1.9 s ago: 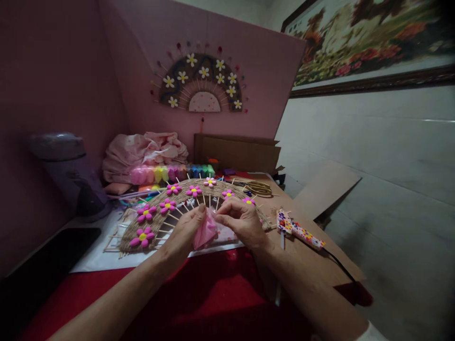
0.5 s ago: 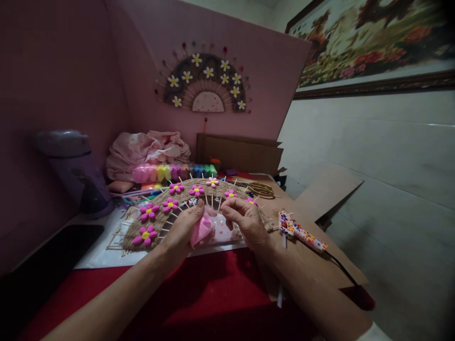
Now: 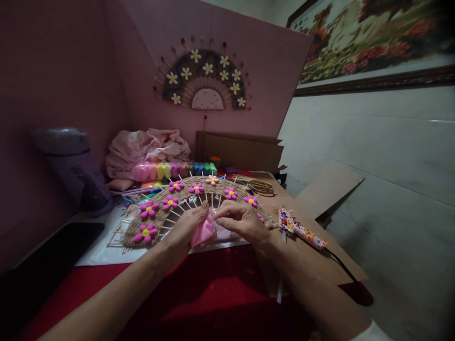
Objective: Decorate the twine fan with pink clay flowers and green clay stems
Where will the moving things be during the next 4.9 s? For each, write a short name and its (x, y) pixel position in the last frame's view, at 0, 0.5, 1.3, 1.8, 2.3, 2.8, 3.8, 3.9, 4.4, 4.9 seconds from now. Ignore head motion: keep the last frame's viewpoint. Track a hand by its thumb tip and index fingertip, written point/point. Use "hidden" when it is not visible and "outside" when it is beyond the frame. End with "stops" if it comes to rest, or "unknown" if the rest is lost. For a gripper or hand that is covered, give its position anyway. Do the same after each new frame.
small plastic bag of pink clay: (204, 230) (204, 232) (202, 229) (201, 228) (201, 227) (200, 229) (203, 225) (204, 224) (201, 217) (208, 216)
left hand: (209, 202)/(216, 222) (212, 202)/(217, 223) (209, 200)/(217, 221) (205, 198)/(217, 216) (208, 198)/(211, 221) (208, 200)/(214, 221) (207, 198)/(211, 218) (208, 198)/(209, 217) (217, 212)/(214, 211) (222, 218)/(215, 215)
right hand: (218, 221)/(213, 221) (217, 221)/(215, 221) (220, 220)/(214, 213) (225, 211)/(222, 208) (225, 221)/(210, 214) (221, 224)/(206, 220) (214, 220)/(215, 222) (215, 216)/(217, 221) (225, 208)/(227, 204) (221, 208)/(224, 215)

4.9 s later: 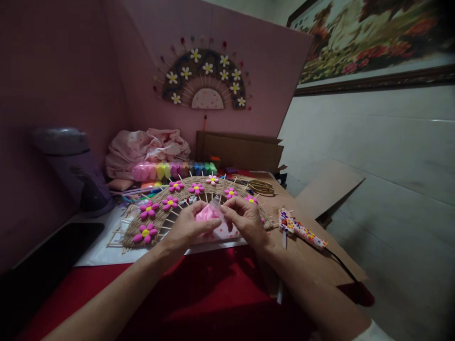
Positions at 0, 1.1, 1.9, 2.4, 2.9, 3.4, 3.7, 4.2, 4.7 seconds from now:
left hand: (222, 218)/(215, 215) (213, 204)/(214, 211) (213, 204)/(214, 214) (213, 205)/(215, 212) (213, 207)/(213, 212) (210, 204)/(212, 212) stops
right hand: (221, 208)/(224, 215) (227, 203)/(214, 205) (232, 205)/(215, 206) (232, 205)/(216, 207) (232, 213)/(213, 210) (231, 210)/(213, 207) (221, 218)/(217, 209) (216, 219)/(211, 210) (216, 215)/(212, 208)

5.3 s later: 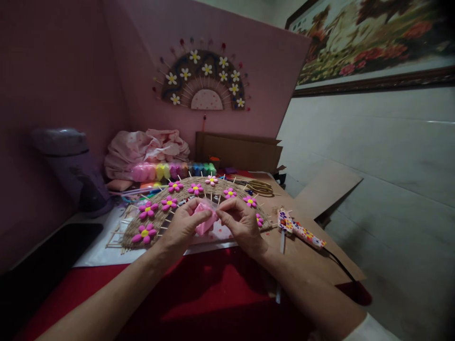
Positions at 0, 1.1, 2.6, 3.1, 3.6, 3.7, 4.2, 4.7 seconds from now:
small plastic bag of pink clay: (205, 218) (210, 227) (210, 231) (211, 232) (209, 225) (211, 223) (206, 220) (205, 218)
left hand: (214, 211)/(211, 209) (214, 210)/(210, 217) (214, 212)/(212, 217) (214, 212)/(212, 217) (208, 205)/(205, 211) (207, 203)/(203, 212) (216, 210)/(215, 210) (217, 214)/(213, 215)

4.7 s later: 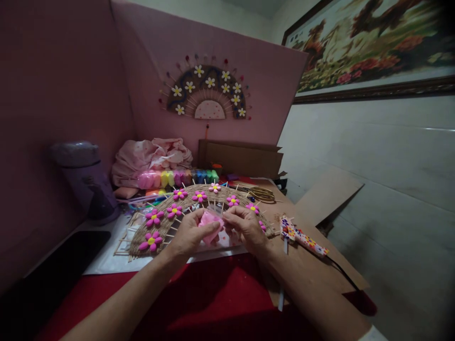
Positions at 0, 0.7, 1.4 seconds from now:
small plastic bag of pink clay: (211, 226) (217, 218) (216, 216)
right hand: (225, 213)/(227, 223) (229, 208)/(232, 216) (234, 207)/(231, 211)

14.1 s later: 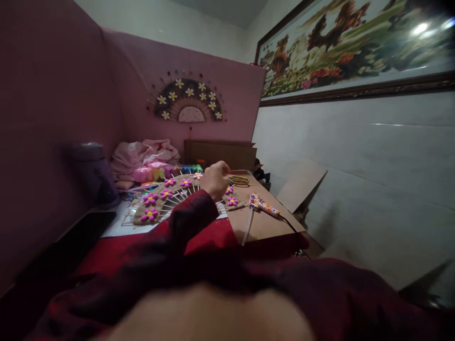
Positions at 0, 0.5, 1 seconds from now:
left hand: (224, 173)/(229, 174) (196, 175)/(198, 175) (203, 205)/(206, 204)

